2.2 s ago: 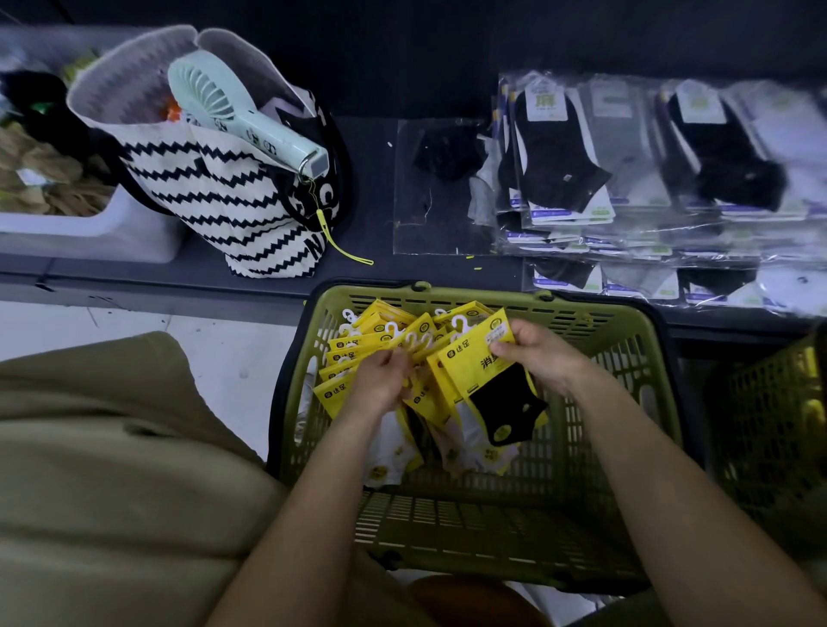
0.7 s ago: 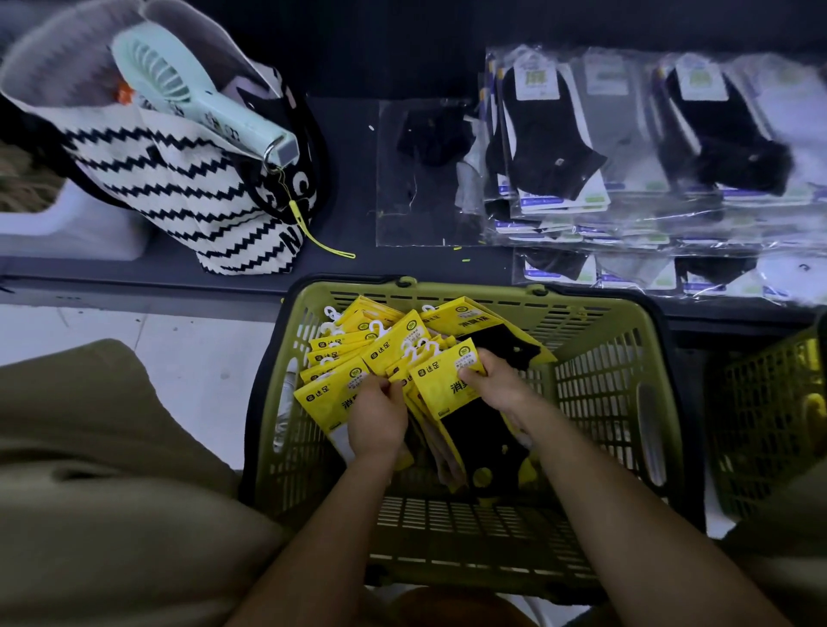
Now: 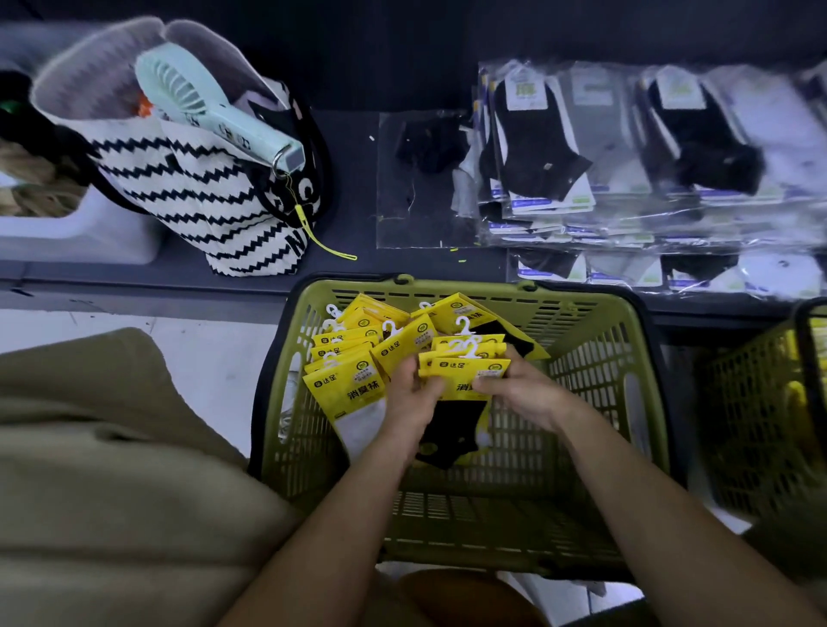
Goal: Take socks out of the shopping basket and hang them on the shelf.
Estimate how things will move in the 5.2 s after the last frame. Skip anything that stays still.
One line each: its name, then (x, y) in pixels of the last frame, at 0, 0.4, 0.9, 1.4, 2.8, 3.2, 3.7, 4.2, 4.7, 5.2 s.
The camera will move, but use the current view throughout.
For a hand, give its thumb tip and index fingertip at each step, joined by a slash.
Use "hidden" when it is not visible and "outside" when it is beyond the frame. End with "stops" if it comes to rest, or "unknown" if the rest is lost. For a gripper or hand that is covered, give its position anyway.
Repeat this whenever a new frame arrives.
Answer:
black socks on yellow card: (456, 407) (462, 438) (457, 388) (466, 281) outside hidden hidden hidden hidden hidden
left hand: (442, 375)/(441, 355) (457, 420)/(442, 376) (454, 353)/(441, 326) (439, 190)/(410, 157) unknown
right hand: (468, 387)/(471, 352) (467, 428)/(482, 380) (466, 357)/(503, 324) (486, 187)/(511, 161) unknown

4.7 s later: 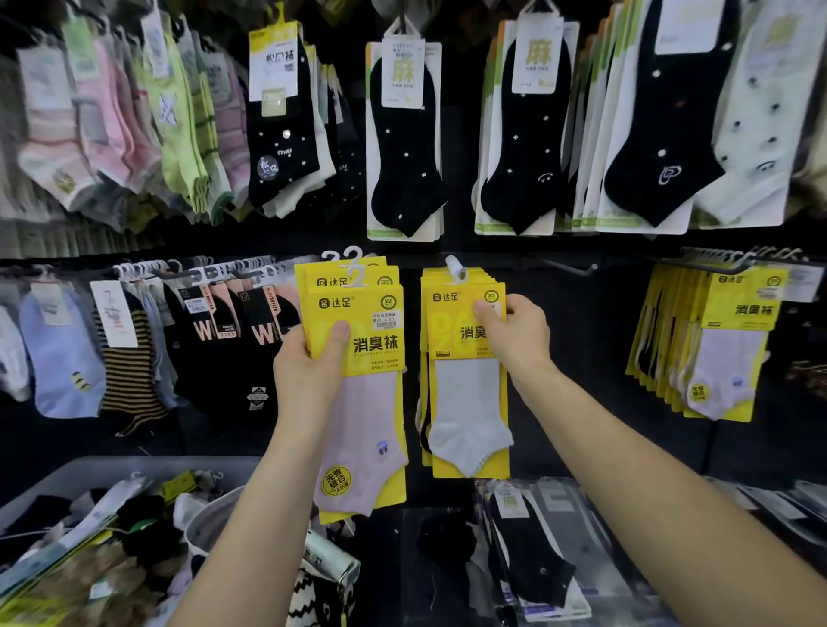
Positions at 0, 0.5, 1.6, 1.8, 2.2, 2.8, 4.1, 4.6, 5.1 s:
white socks on yellow card: (467, 378) (488, 411) hidden hidden hidden hidden hidden hidden hidden
lilac socks on yellow card: (362, 394) (434, 416) (491, 387) (491, 387) hidden hidden hidden hidden hidden
lilac socks on yellow card: hidden hidden (416, 390) (446, 396) (483, 390) (469, 380) hidden hidden hidden
black socks on yellow card: hidden hidden hidden hidden (388, 376) (403, 396) (461, 409) (465, 416) (463, 416)
left hand: (341, 319)/(340, 320) (409, 330)/(407, 329) (389, 327)/(399, 336) (423, 333)/(434, 335) (352, 320)/(366, 326) (388, 335)/(397, 356) (456, 355)/(467, 361) (454, 356)/(465, 361) (450, 357)/(461, 362)
right hand: (479, 300)/(488, 318) (443, 320)/(455, 317) (503, 296)/(508, 300) (476, 316)/(481, 326) (509, 305)/(506, 311) (487, 306)/(503, 310) (484, 295)/(482, 295) stops

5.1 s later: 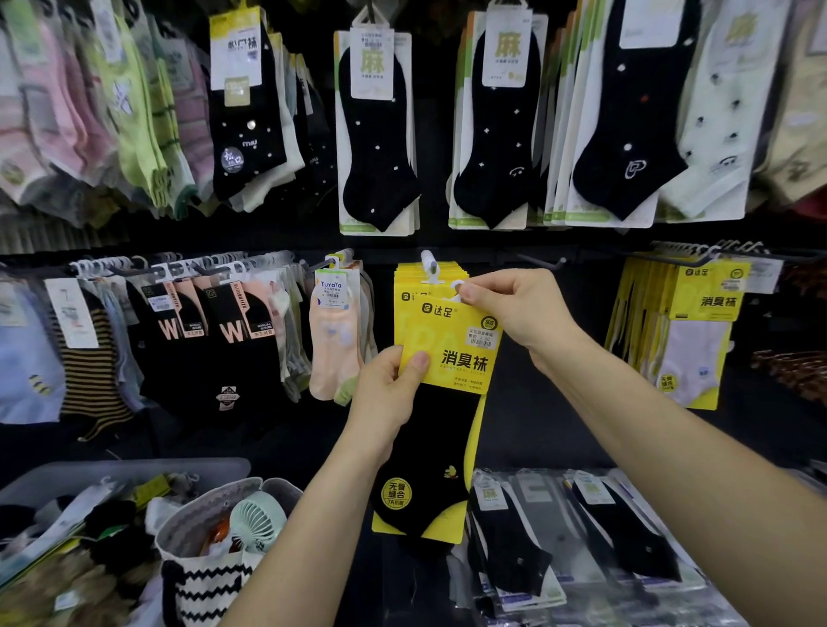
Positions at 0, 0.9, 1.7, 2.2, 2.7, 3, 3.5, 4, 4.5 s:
black socks on yellow card: (437, 411) (441, 386) (437, 377) (434, 376) (434, 378) (434, 381) (434, 361) stops
left hand: (421, 352)/(432, 357) (416, 361)/(423, 350) (436, 379)/(425, 339) (423, 289)/(416, 272) (422, 307)/(427, 291) (421, 345)/(422, 329) (423, 587)/(403, 560) outside outside
right hand: (459, 285)/(456, 284) (458, 298)/(456, 301) (444, 340)/(464, 305) (431, 297)/(449, 274) (426, 312)/(451, 279) (431, 351)/(455, 319) (509, 600)/(513, 556) outside outside

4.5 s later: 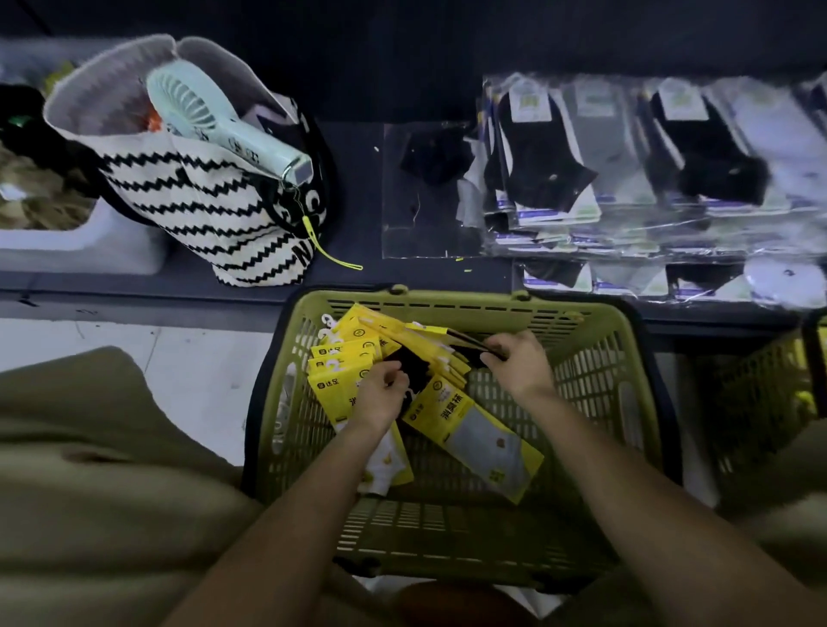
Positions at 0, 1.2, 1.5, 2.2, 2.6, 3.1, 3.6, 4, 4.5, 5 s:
black socks on yellow card: (463, 349) (470, 443) (460, 417) (375, 424) (390, 435) (431, 442) (446, 410) (457, 345) (502, 121) hidden
grey socks on yellow card: (473, 437) hidden hidden hidden hidden hidden hidden hidden hidden outside
left hand: (403, 373)/(398, 365) (352, 413)/(353, 419) (341, 387)/(349, 399) (357, 388)/(344, 375) (370, 410)/(345, 380) (429, 434)/(411, 392) (445, 367)/(419, 335) (462, 270)/(420, 219) outside unknown
right hand: (486, 352)/(488, 343) (456, 408)/(473, 393) (463, 385)/(464, 380) (361, 402)/(391, 366) (385, 412)/(408, 368) (426, 442)/(452, 378) (448, 358)/(486, 337) (478, 250)/(496, 235) outside unknown

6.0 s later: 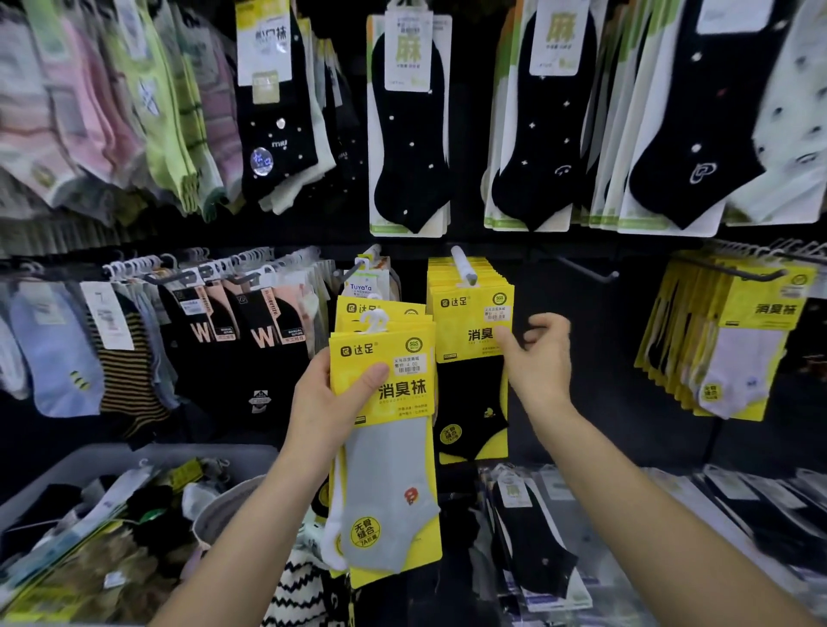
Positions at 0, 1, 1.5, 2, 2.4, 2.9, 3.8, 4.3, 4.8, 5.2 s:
grey socks on yellow card: (386, 446) (489, 411) (486, 413) (473, 384) hidden hidden hidden hidden hidden hidden
white butterfly socks on yellow card: hidden (388, 443) (372, 453) (393, 463) (459, 458) (484, 413) (473, 399) hidden hidden hidden
lilac socks on yellow card: hidden hidden hidden hidden hidden (384, 446) (373, 457) (460, 457) (481, 410) (481, 400)
beige socks on yellow card: hidden hidden hidden hidden hidden hidden hidden hidden (395, 436) (370, 436)
left hand: (385, 367)/(370, 349) (367, 341)/(367, 330) (350, 353)/(351, 342) (383, 356)/(383, 350) (427, 352)/(433, 345) (345, 353)/(356, 352) (337, 359)/(349, 360) (433, 357)/(449, 348) (354, 354)/(371, 356) (323, 360)/(341, 361)
right hand: (496, 322)/(521, 324) (496, 312)/(496, 312) (498, 314)/(500, 322) (498, 318)/(524, 312) (462, 345)/(483, 337) (493, 298)/(497, 301) (487, 298)/(508, 293) (459, 358)/(487, 351) (506, 297)/(507, 315) (496, 293)/(499, 311)

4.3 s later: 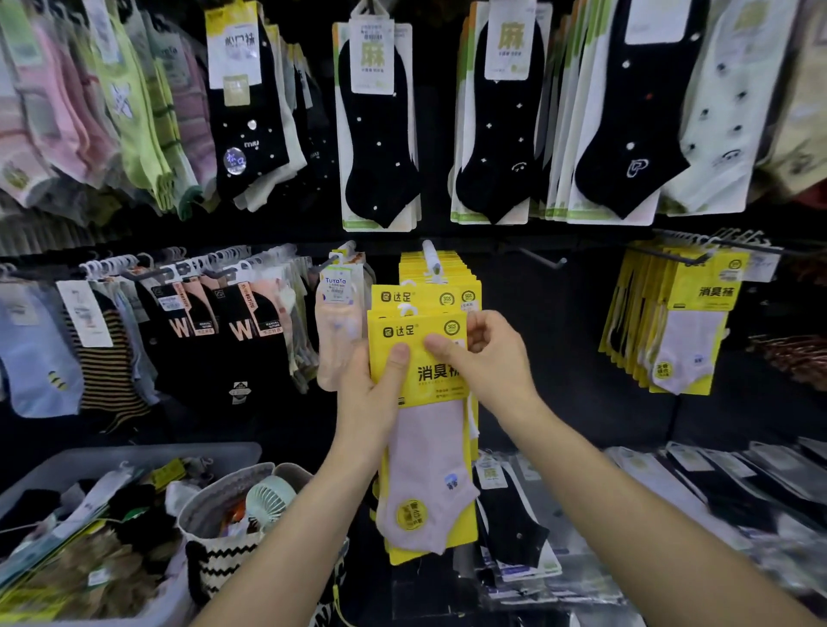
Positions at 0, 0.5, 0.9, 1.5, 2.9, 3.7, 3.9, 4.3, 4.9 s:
lilac socks on yellow card: (426, 429) (448, 389) (448, 380) (466, 393) hidden hidden hidden hidden hidden
beige socks on yellow card: hidden (367, 414) (343, 415) (414, 419) (434, 380) (464, 417) (464, 417) hidden hidden
black socks on yellow card: hidden hidden hidden hidden (370, 411) (403, 421) (420, 416) (442, 374) (437, 371)
left hand: (400, 340)/(413, 330) (327, 340)/(343, 341) (298, 347)/(315, 347) (378, 340)/(393, 337) (365, 367)/(360, 352) (409, 386)/(407, 370) (426, 378)/(424, 363) (435, 333)/(432, 331) (414, 287)/(391, 286)
right hand: (424, 340)/(451, 334) (467, 284)/(470, 301) (460, 282)/(463, 298) (427, 327)/(448, 333) (440, 252)/(438, 265) (422, 301)/(422, 313) (436, 303)/(438, 313) (438, 251)/(440, 265) (449, 289)/(481, 261)

